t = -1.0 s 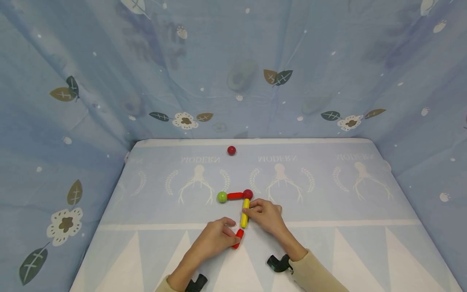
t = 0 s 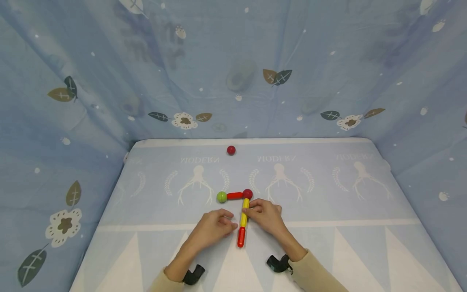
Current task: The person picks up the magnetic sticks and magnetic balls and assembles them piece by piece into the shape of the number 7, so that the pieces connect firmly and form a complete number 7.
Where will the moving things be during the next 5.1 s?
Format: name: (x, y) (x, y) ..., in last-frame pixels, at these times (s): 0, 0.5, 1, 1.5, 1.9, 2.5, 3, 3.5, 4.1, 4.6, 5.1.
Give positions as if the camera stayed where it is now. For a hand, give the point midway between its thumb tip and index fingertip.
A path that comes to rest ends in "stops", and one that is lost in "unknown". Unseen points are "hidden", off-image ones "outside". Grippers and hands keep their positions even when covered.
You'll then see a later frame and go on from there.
red magnetic ball: (231, 150) (231, 150) (231, 150) (231, 150) (230, 149) (231, 183) (228, 234) (233, 254) (236, 253) stops
left hand: (233, 221) (220, 166) (223, 150) (228, 150) (228, 150) (230, 184) (227, 235) (231, 258) (233, 258) (234, 258) (226, 222)

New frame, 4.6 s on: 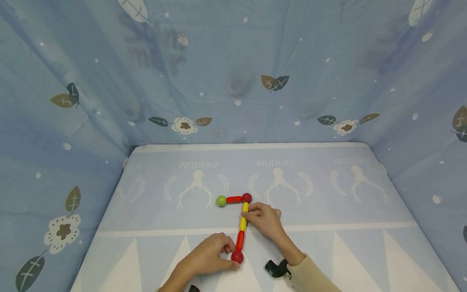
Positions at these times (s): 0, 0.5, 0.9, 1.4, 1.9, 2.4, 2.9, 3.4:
red magnetic stick: (240, 241) (240, 241) (240, 241) (240, 241) (244, 231) (248, 210) stops
red magnetic ball: (237, 258) (238, 258) (238, 258) (238, 258) (240, 247) (245, 224) (246, 221) (245, 220)
green magnetic ball: (221, 201) (221, 201) (221, 201) (221, 199) (226, 190) (232, 175) stops
red magnetic stick: (234, 200) (234, 200) (234, 200) (234, 200) (239, 189) (243, 175) stops
red magnetic ball: (247, 198) (247, 198) (247, 198) (247, 198) (251, 188) (255, 174) stops
yellow magnetic stick: (244, 217) (244, 217) (244, 217) (244, 216) (247, 208) (252, 190) stops
left hand: (235, 262) (226, 226) (222, 199) (222, 200) (226, 190) (232, 175) stops
right hand: (243, 213) (243, 213) (243, 213) (243, 212) (247, 204) (251, 187) stops

